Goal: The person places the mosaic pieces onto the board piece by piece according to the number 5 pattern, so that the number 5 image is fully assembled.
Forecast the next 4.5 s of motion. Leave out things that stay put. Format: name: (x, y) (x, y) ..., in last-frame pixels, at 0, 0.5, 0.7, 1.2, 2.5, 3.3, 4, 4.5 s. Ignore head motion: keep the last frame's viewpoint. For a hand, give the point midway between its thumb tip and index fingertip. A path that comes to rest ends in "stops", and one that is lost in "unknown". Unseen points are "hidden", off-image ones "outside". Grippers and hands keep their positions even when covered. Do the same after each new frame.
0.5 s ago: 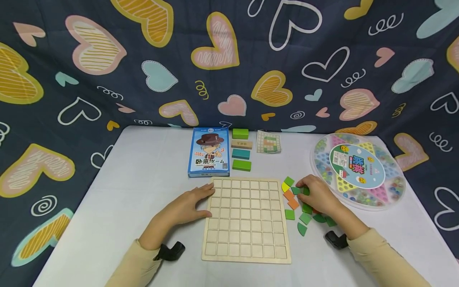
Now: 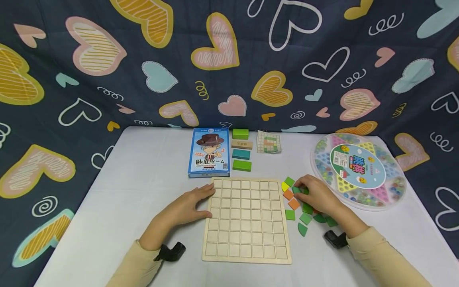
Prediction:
dark green quarter-circle tile: (296, 190) (290, 185) (279, 185) (244, 187) (236, 194) stops
right hand: (292, 191) (285, 186) (275, 185) (242, 187) (241, 188) (288, 188) (287, 194) (287, 195)

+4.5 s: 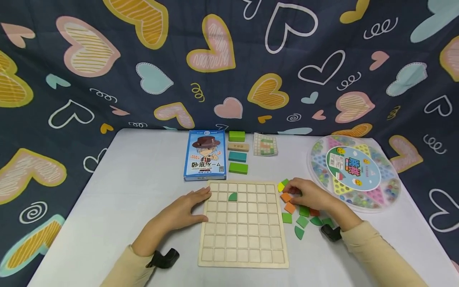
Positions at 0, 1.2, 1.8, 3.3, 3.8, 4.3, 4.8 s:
orange square tile: (287, 197) (233, 206) stops
orange square tile: (290, 207) (290, 207) (290, 207) (290, 208) (291, 208) (291, 208) (275, 205)
right hand: (284, 197) (232, 209) (230, 209) (284, 206) (287, 208) (288, 209) (271, 207)

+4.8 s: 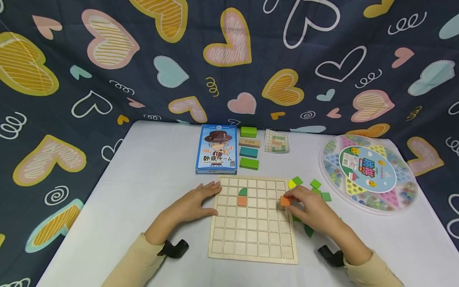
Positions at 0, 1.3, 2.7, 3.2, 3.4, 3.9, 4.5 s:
orange square tile: (285, 202) (242, 211) stops
orange square tile: (325, 211) (325, 211) (326, 209) (327, 207) (315, 207) (272, 212) (252, 212)
right hand: (281, 203) (252, 210) (324, 210) (325, 209) (314, 209) (270, 213) (249, 213)

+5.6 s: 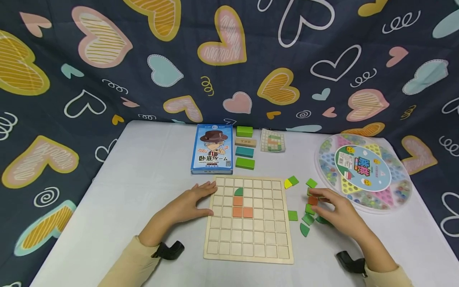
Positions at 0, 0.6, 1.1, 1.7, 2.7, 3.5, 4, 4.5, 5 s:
orange square tile: (313, 200) (312, 200) (313, 201) (306, 200) (259, 213) stops
light green square tile: (293, 180) (293, 180) (293, 180) (293, 180) (293, 180) (293, 181) (293, 181) (295, 177) (267, 184)
right hand: (306, 199) (313, 203) (313, 203) (305, 202) (257, 214) (277, 190) (291, 180) (293, 178) (266, 185)

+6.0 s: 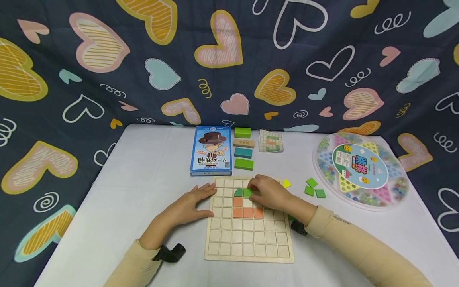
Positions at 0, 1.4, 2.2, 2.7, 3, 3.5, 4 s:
light green square tile: hidden (292, 214) (288, 203) (267, 195) (258, 193) stops
right hand: (245, 195) (290, 215) (286, 203) (265, 195) (257, 193) (255, 194) (275, 188)

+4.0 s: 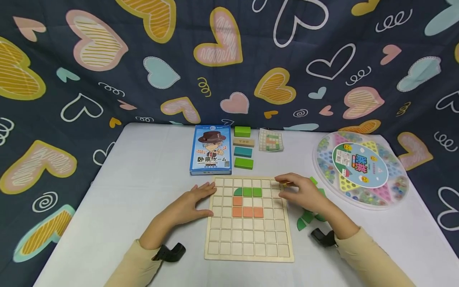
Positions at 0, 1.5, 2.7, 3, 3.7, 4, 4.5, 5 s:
light green square tile: hidden (306, 200) (267, 192) stops
right hand: (274, 187) (302, 201) (264, 192) (268, 189) (282, 183) (282, 186) (285, 188) (286, 190)

